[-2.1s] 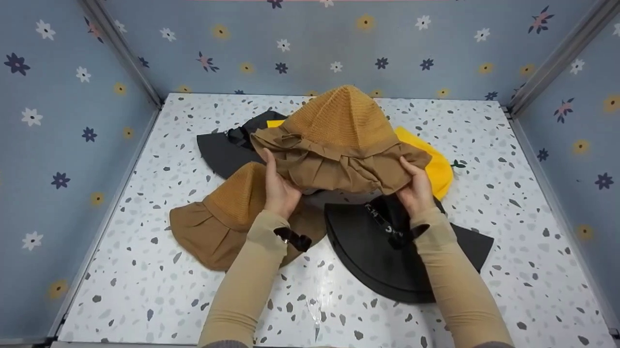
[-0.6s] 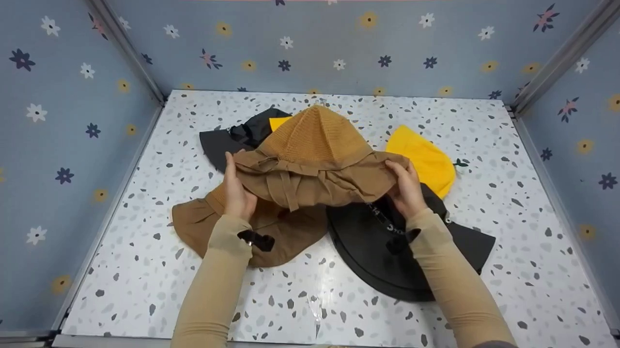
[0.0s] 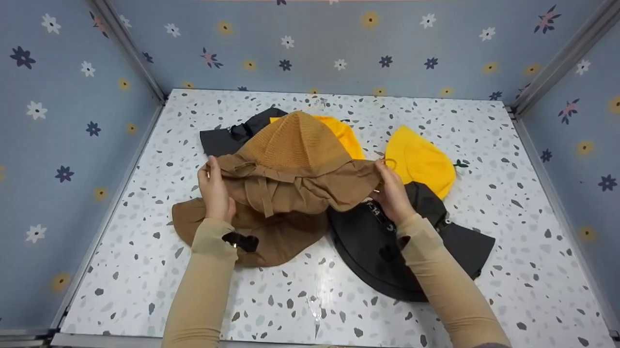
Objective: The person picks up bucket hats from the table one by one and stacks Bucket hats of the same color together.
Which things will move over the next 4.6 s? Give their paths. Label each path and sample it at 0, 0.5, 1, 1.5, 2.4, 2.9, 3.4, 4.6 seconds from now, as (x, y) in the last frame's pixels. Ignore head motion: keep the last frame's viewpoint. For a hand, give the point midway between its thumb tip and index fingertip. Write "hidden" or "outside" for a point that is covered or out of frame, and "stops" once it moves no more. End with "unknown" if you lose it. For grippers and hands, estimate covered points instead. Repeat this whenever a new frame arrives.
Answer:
brown bucket hat: (295, 166) (269, 182) (253, 197) (250, 203) (249, 209) (244, 211) stops
left hand: (207, 155) (180, 172) (165, 188) (163, 195) (196, 173) (256, 182) (261, 185) (263, 188)
right hand: (363, 158) (337, 179) (322, 200) (319, 211) (307, 201) (288, 210) stops

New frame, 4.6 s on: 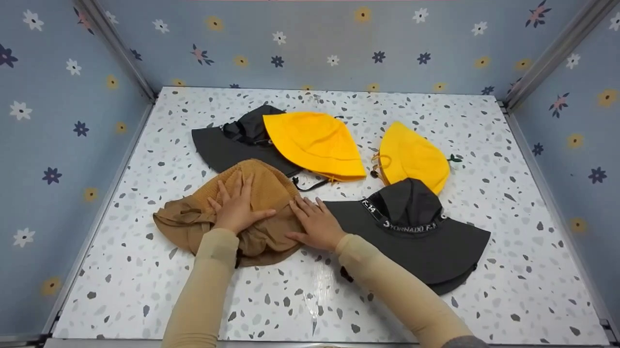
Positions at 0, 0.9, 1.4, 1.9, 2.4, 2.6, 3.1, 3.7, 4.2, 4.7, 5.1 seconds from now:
yellow bucket hat: (315, 145) (315, 145) (315, 145) (315, 144) (314, 144) (315, 144) (318, 142) (334, 145) (338, 147) (344, 148) (353, 148)
left hand: (257, 186) (254, 182) (285, 142) (281, 139) (285, 143) (287, 143) (291, 145) (311, 150) (320, 154) (303, 151) (300, 149)
right hand: (282, 212) (336, 167) (348, 165) (352, 166) (351, 167) (350, 167) (355, 168) (364, 155) (363, 154) (372, 158) (381, 158)

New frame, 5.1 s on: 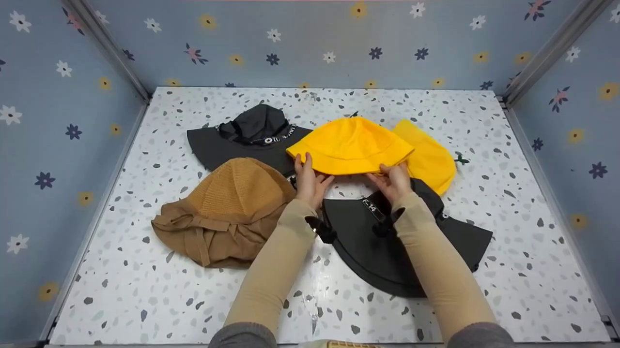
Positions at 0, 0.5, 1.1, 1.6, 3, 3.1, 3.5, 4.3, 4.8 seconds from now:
yellow bucket hat: (351, 147) (361, 149) (358, 149) (357, 149) (329, 151) stops
yellow bucket hat: (429, 157) (429, 157) (429, 157) (429, 157) (450, 151) (454, 147) (476, 130) (451, 138) (441, 153)
left hand: (297, 149) (299, 146) (297, 143) (297, 142) (337, 151) (341, 153) (355, 158) (369, 150) (366, 144)
right hand: (379, 157) (388, 161) (386, 160) (420, 148) (455, 157) (460, 153) (476, 141) (434, 135) (421, 137)

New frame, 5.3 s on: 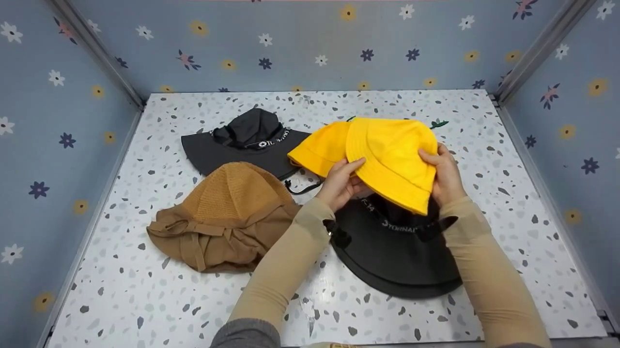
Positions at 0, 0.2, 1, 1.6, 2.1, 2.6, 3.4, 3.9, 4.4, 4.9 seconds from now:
yellow bucket hat: (391, 161) (392, 158) (390, 143) (369, 135) (367, 135) (368, 136) (363, 142) (358, 141) (352, 148) (348, 150)
left hand: (358, 152) (358, 152) (354, 145) (342, 146) (340, 148) (326, 139) (310, 146) (302, 144) (294, 144) (298, 148)
right hand: (413, 138) (413, 139) (425, 144) (411, 147) (404, 146) (408, 142) (406, 141) (402, 137) (394, 141) (391, 146)

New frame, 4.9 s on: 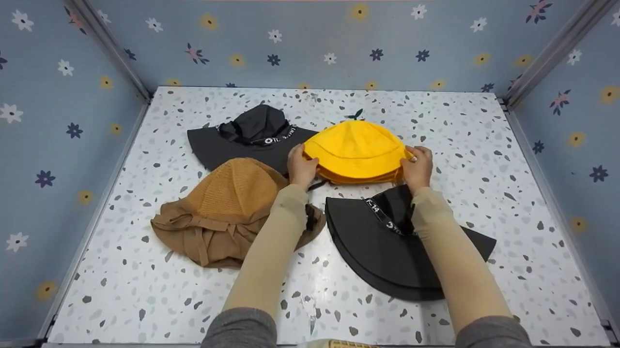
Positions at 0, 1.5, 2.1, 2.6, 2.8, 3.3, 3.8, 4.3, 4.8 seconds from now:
black bucket hat with lettered band: (251, 137) (251, 137) (251, 137) (251, 137) (251, 137) (252, 135) (251, 123) (254, 103) (256, 91)
left hand: (305, 146) (307, 154) (255, 126) (207, 142) (210, 151) (206, 153) (206, 134) (211, 115) (215, 113)
right hand: (397, 147) (379, 162) stops

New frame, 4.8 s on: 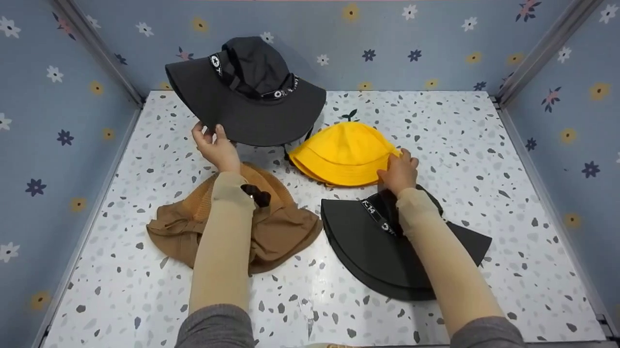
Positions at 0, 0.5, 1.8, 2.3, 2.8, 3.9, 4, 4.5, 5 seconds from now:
black bucket hat with lettered band: (248, 95) (258, 92) (259, 91) (293, 107) (307, 114) (330, 131) (332, 133) (335, 139) (355, 147)
left hand: (207, 117) (217, 119) (216, 125) (244, 133) (255, 137) (264, 128) (266, 128) (274, 131) (289, 136)
right hand: (375, 159) (356, 143) (345, 136) (345, 127) (354, 128) (376, 136) (377, 137) (384, 141) (419, 134)

